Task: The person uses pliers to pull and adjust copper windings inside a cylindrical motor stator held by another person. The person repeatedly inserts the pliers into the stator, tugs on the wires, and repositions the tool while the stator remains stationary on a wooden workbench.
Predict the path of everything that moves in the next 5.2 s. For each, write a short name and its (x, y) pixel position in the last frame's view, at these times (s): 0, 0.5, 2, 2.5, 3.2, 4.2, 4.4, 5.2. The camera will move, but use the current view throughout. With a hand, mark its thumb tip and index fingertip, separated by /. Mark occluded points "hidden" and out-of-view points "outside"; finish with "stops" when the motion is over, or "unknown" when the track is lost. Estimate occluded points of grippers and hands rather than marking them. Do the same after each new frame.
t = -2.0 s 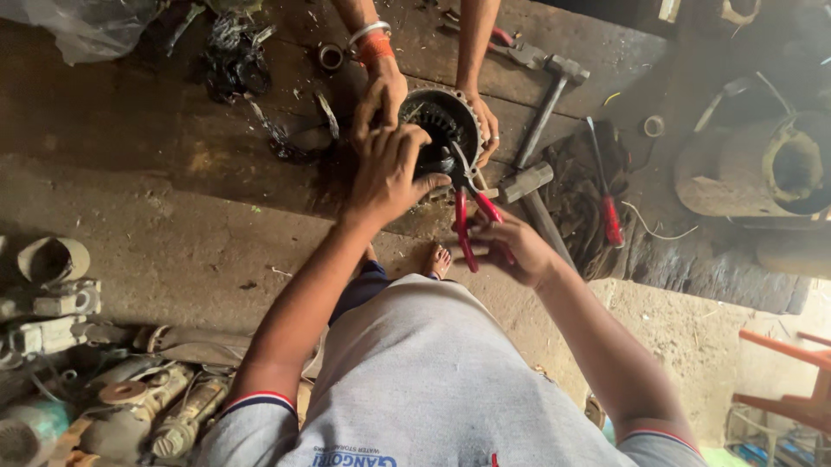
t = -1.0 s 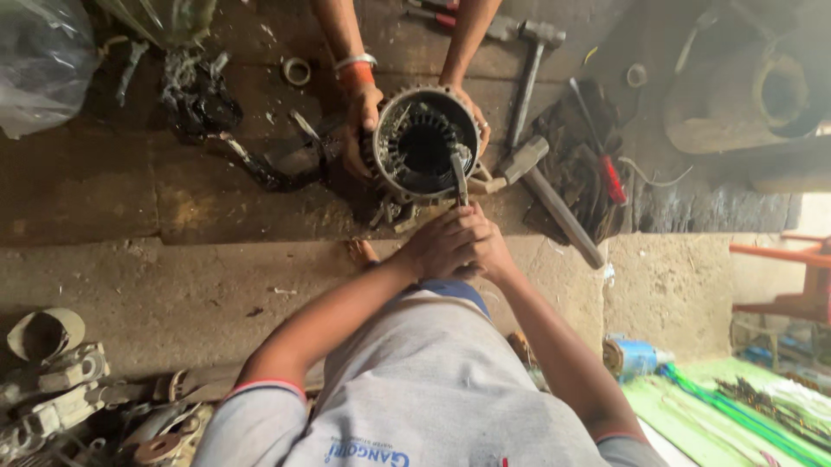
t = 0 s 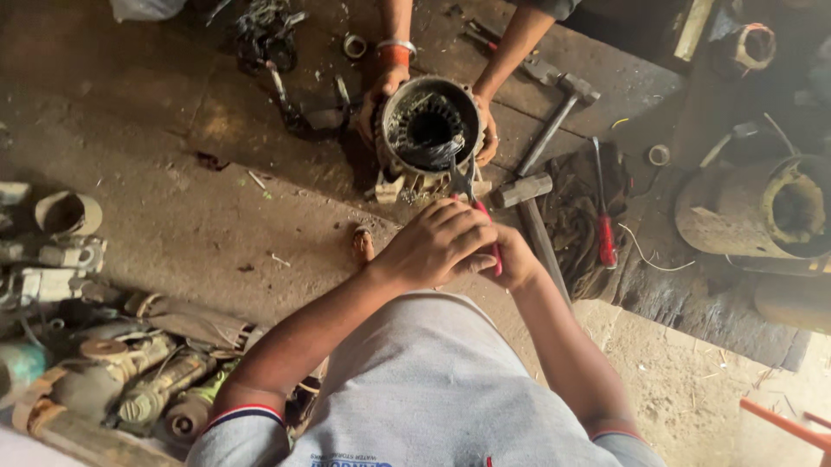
red-handled pliers: (467, 201) (454, 175) (503, 200) (529, 99) (470, 220) (462, 201) (462, 200) (466, 242)
cylindrical motor stator: (430, 127) (430, 127) (440, 141) (438, 133) (440, 141) stops
bundle of winding wire: (436, 153) (430, 143) (449, 108) (424, 114) hidden (403, 126) stops
left hand: (492, 270)/(491, 237) (478, 245)/(480, 214) (449, 76)/(462, 85) (400, 116)/(395, 97) (467, 130)/(446, 117) (472, 301)/(503, 245) (472, 264)/(496, 268) (472, 237)/(491, 234)
right hand: (484, 227)/(466, 227) (452, 210)/(428, 206) (472, 208)/(505, 201) (501, 118)/(533, 109) (489, 254)/(469, 230) (468, 230)/(454, 236) (454, 255)/(460, 249) (453, 257)/(457, 242)

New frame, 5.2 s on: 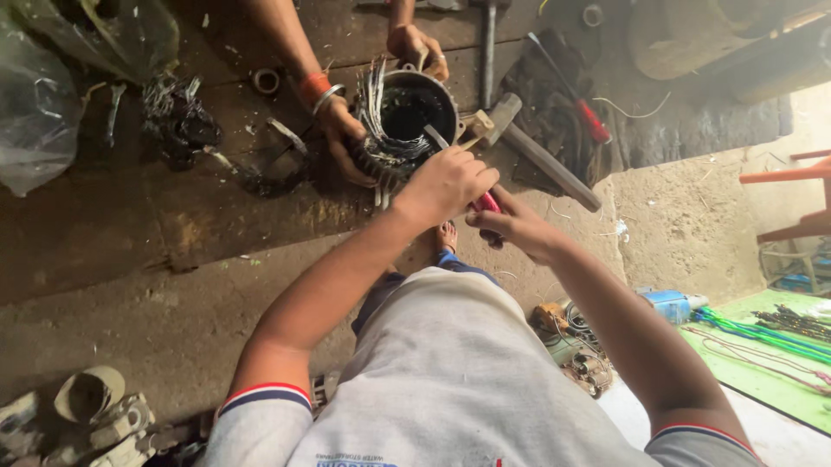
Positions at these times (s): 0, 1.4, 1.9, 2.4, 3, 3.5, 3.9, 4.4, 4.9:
red-handled pliers: (475, 192) (462, 189) (457, 187) (457, 191) (453, 193) (468, 181) (467, 168) (473, 156) (457, 160)
large wooden-handled hammer: (536, 154) (652, 253) (682, 278) (597, 254) (577, 248) (535, 151) (523, 159) stops
bundle of winding wire: (377, 117) (377, 117) (377, 117) (377, 117) (377, 117) (377, 117) (377, 117) (372, 95) (351, 80)
left hand: (478, 185)/(493, 172) (473, 178)/(467, 177) (469, 173)/(471, 177) (469, 171)/(466, 180) (480, 187)/(464, 185) (477, 182)/(480, 175) (451, 168)/(429, 117) (431, 160)/(403, 142) (404, 143)/(390, 135)
right hand: (473, 211)/(467, 197) (581, 284)/(596, 263) (565, 296)/(589, 263) (579, 297)/(600, 265) (562, 286)/(584, 256) (532, 176)/(546, 151) (482, 196)/(474, 180) (463, 177)/(469, 178) (463, 183)/(470, 173)

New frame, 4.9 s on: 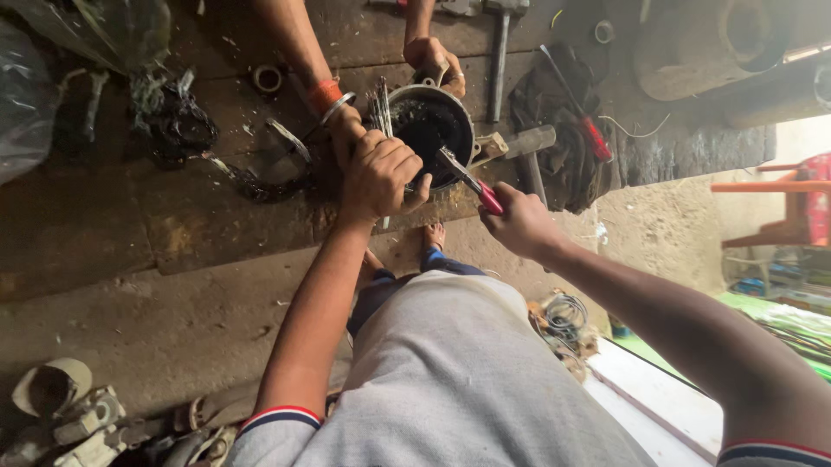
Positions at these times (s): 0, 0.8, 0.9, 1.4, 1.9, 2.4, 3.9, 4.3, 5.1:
red-handled pliers: (478, 188) (475, 185) (471, 188) (471, 181) (468, 182) (470, 187) (466, 189) (464, 192) (456, 193)
small metal-handled hammer: (499, 57) (499, 57) (499, 57) (491, 34) (585, 86) (549, 254) (483, 278) (566, 186) (596, 142)
bundle of winding wire: (383, 112) (395, 125) stops
left hand: (430, 176)/(414, 165) (501, 191)/(504, 207) (508, 189)/(510, 201) (496, 178)/(490, 181) (489, 172)/(482, 184) (493, 190)/(480, 197) (488, 200)/(476, 198) (491, 200)/(481, 196) (473, 187)/(466, 198)
right hand: (483, 213)/(490, 202) (477, 207)/(512, 175) (477, 218)/(511, 168) (475, 76)/(497, 68) (575, 151)/(571, 146) (550, 291)/(556, 282) (491, 298)/(499, 289) (564, 211)/(571, 204) (473, 210)/(446, 207)

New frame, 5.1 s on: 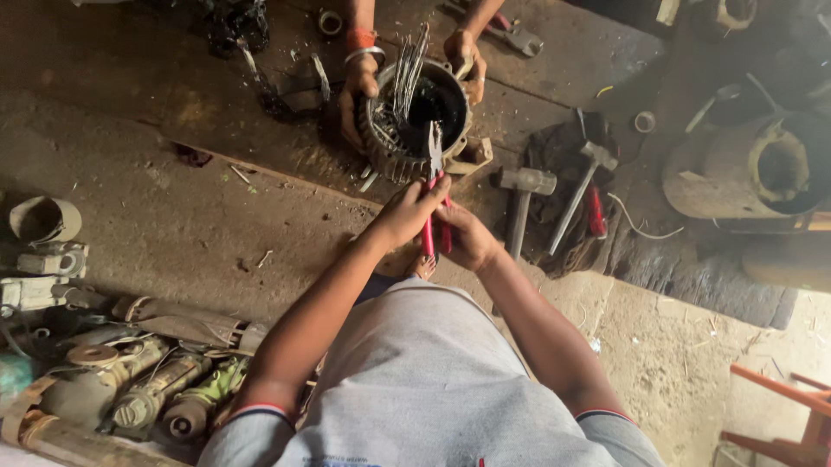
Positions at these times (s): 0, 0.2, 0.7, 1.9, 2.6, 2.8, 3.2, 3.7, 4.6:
bundle of winding wire: (406, 86) (406, 86) (406, 86) (403, 101) (405, 93) (403, 97) (415, 96) (415, 103) (388, 98)
left hand: (450, 182)/(445, 196) (457, 203)/(418, 177) (456, 225)/(445, 189) (503, 227)/(478, 220) (458, 242)/(456, 212) (483, 245)/(477, 205) (472, 234)/(465, 221) (457, 228)/(450, 203) (397, 156)/(388, 144)
right hand: (442, 205)/(423, 194) (473, 212)/(438, 200) (452, 200)/(438, 215) (464, 232)/(452, 228) (431, 225)/(423, 213) (462, 185)/(436, 185) (448, 224)/(429, 221) (459, 217)/(431, 210) (432, 232)/(421, 208)

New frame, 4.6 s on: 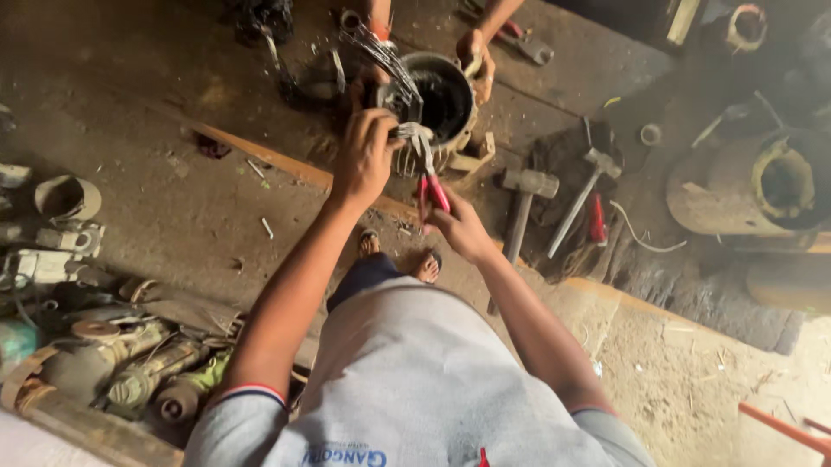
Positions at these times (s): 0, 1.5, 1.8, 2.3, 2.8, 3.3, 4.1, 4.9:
red-handled pliers: (428, 182) (530, 134) stops
red-handled screwdriver: (596, 192) (596, 192) (596, 192) (597, 211) (435, 99) (387, 13) (484, 90) (451, 92)
cylindrical motor stator: (427, 104) (446, 126) (447, 128) (440, 116) (430, 111) stops
bundle of winding wire: (396, 86) (247, 2) stops
left hand: (401, 137)/(393, 124) (464, 181)/(452, 168) (421, 167)/(411, 145) (424, 125)/(424, 117) (452, 54)/(440, 34) (446, 55)/(439, 49) (438, 53)/(435, 44) (441, 57)/(443, 49)
right hand: (432, 217)/(423, 194) (509, 167)/(498, 159) (561, 223)/(564, 201) (604, 237)/(618, 230) (537, 223)/(544, 189) (520, 169)/(513, 134) (544, 198)/(552, 184) (498, 214)/(506, 198)

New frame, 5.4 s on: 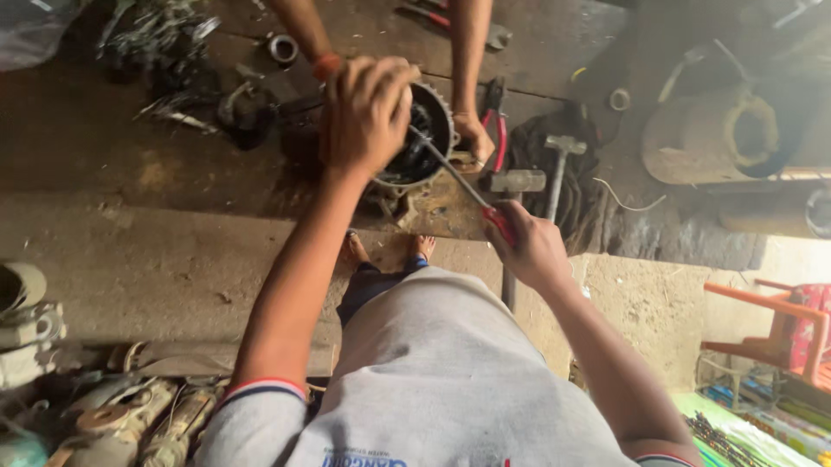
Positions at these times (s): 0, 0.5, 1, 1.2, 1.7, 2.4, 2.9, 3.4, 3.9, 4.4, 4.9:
small metal-handled hammer: (558, 176) (551, 172) (609, 223) (546, 268) (569, 255) (770, 316) (782, 350) (785, 341) (567, 195) (564, 212) (564, 212)
red-handled screwdriver: (467, 189) (485, 228) (470, 214) (466, 219) (477, 221) (452, 227) (459, 214) (458, 206) (465, 221) (523, 243) (535, 210)
left hand: (406, 96)/(410, 80) (492, 235)/(485, 225) (488, 229)/(473, 222) (494, 223)/(478, 224) (502, 212)/(488, 216) (481, 221)/(466, 221) (480, 210)/(467, 213) (478, 217)/(467, 213) (496, 179)/(470, 181) (543, 234)/(558, 232) (333, 169)/(311, 160)
right hand: (484, 228)/(493, 210) (539, 203)/(559, 197) (591, 265)/(586, 263) (563, 307)/(562, 308) (569, 296)/(568, 298) (634, 309)/(641, 291) (637, 320)/(641, 306) (700, 308)/(690, 309) (562, 214)/(571, 221) (569, 233)/(522, 226) (538, 228)/(547, 198)

